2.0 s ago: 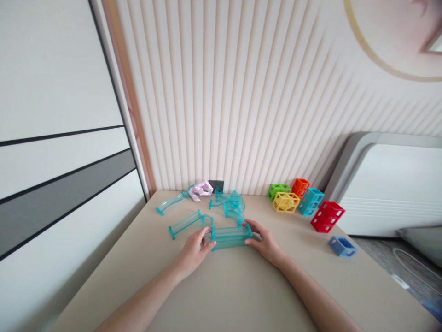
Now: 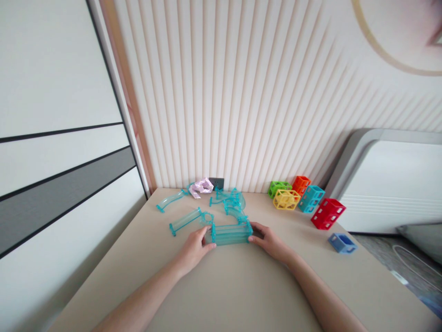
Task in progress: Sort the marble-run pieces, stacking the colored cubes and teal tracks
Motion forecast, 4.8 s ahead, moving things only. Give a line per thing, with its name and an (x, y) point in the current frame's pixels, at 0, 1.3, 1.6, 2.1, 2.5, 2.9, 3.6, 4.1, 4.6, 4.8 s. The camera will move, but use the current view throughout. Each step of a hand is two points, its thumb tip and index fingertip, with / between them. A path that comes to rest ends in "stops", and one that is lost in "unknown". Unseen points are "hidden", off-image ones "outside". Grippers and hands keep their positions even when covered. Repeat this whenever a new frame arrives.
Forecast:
left hand: (213, 244)/(212, 228) (212, 244)/(210, 229) (212, 244)/(211, 229) (212, 243)/(211, 230) (211, 244)/(212, 231) (213, 238)/(213, 227) (212, 244)/(212, 228) (211, 243)/(212, 229) (201, 243)/(206, 222) (184, 230)/(190, 215)

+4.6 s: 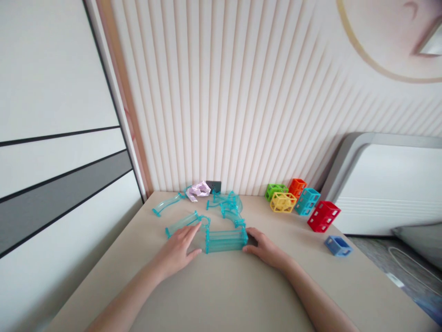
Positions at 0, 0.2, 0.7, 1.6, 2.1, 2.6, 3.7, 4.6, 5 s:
teal straight track: (182, 223) (182, 223) (181, 221) (182, 212) (223, 225) (231, 252) (224, 232) stops
left hand: (198, 246)/(203, 225) (180, 233)/(186, 219) (173, 228)/(176, 220) (176, 222)/(175, 214) (204, 227)/(205, 239) (218, 248)/(220, 264) (207, 239)/(207, 221) stops
right hand: (242, 249)/(240, 236) (242, 250)/(240, 237) (241, 250)/(238, 235) (239, 251)/(237, 236) (252, 238)/(260, 220) (252, 259)/(250, 253) (242, 235)/(242, 221) stops

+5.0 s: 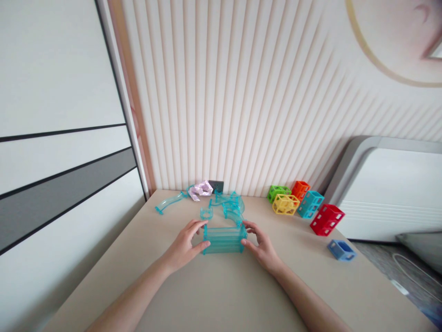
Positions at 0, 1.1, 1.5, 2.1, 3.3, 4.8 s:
left hand: (208, 240)/(209, 223) (207, 242)/(207, 221) (209, 242)/(208, 232) (209, 242)/(208, 233) (206, 252)/(206, 239) (204, 250)/(206, 238)
right hand: (242, 239)/(242, 223) (243, 242)/(242, 221) (243, 243)/(240, 226) (244, 241)/(240, 227) (241, 250)/(239, 238) (241, 249)/(239, 234)

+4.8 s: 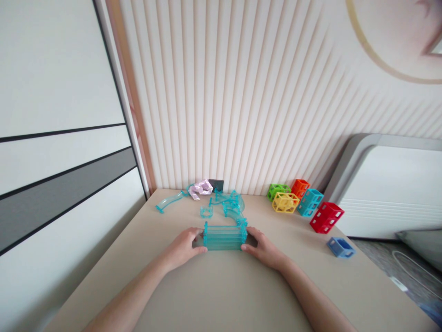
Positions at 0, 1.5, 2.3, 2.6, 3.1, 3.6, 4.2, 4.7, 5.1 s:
stack of teal straight tracks: (225, 242) (225, 242) (225, 241) (225, 241) (225, 242) (242, 245) (271, 242) stops
teal straight track: (225, 232) (225, 232) (225, 232) (225, 232) (225, 232) (243, 236) (272, 233) stops
left hand: (204, 248)/(207, 236) (206, 244)/(206, 232) (203, 250)/(205, 234) (203, 249)/(206, 237) (203, 250)/(207, 237) (221, 255)/(223, 242) (252, 251)/(250, 239) (247, 246)/(248, 237) (227, 240)/(230, 240)
right hand: (241, 247)/(239, 232) (242, 243)/(240, 231) (240, 249)/(239, 238) (240, 249)/(239, 237) (241, 249)/(239, 237) (259, 255)/(255, 239) (287, 267)/(285, 257) (265, 271)/(269, 253) (260, 265)/(267, 248)

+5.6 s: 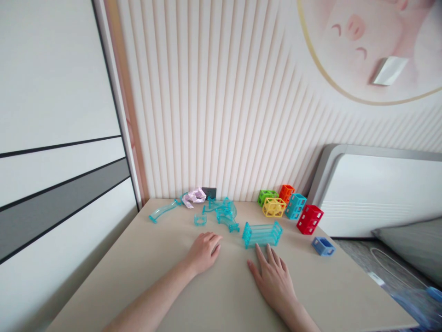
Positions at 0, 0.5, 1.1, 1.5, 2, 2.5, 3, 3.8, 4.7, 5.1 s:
stack of teal straight tracks: (262, 237) (259, 229) (256, 221) (254, 215) (251, 211) (250, 209) (249, 206) (247, 200) stops
teal straight track: (262, 230) (259, 222) (256, 214) (254, 209) (252, 206) (251, 203) (249, 200) (248, 194) stops
right hand: (250, 262)/(257, 245) (249, 249)/(255, 235) (246, 238)/(252, 226) (244, 230)/(250, 220) (242, 225)/(248, 216) (241, 222)/(247, 214) (239, 218)/(244, 211) (238, 212)/(243, 206) (237, 210)/(243, 204) (238, 210)/(238, 207)

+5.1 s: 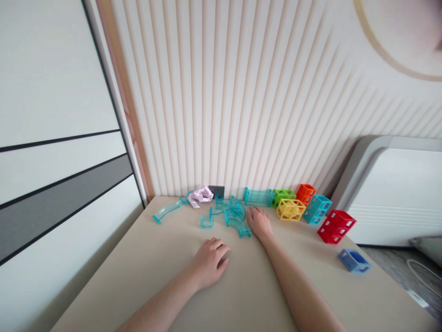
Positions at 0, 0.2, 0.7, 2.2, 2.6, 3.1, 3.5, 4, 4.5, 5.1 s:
teal curved track: (237, 225) (237, 225) (237, 225) (234, 226) (235, 226) (234, 226) (223, 233) (218, 244) stops
left hand: (225, 260)/(231, 255) (225, 259)/(231, 255) (224, 258)/(231, 254) (223, 254)/(229, 250) (216, 245)/(222, 237) (215, 243)/(220, 229) (221, 240)/(206, 213) (213, 246)/(210, 226) (215, 254)/(213, 228) (214, 255)/(212, 225)
right hand: (249, 211)/(249, 208) (243, 214)/(240, 208) (242, 218)/(236, 214) (242, 235)/(238, 221) (244, 231)/(239, 220) (245, 230)/(241, 221) (240, 239)/(235, 229) (233, 256)/(226, 243) (230, 251)/(227, 241) (231, 250)/(227, 242)

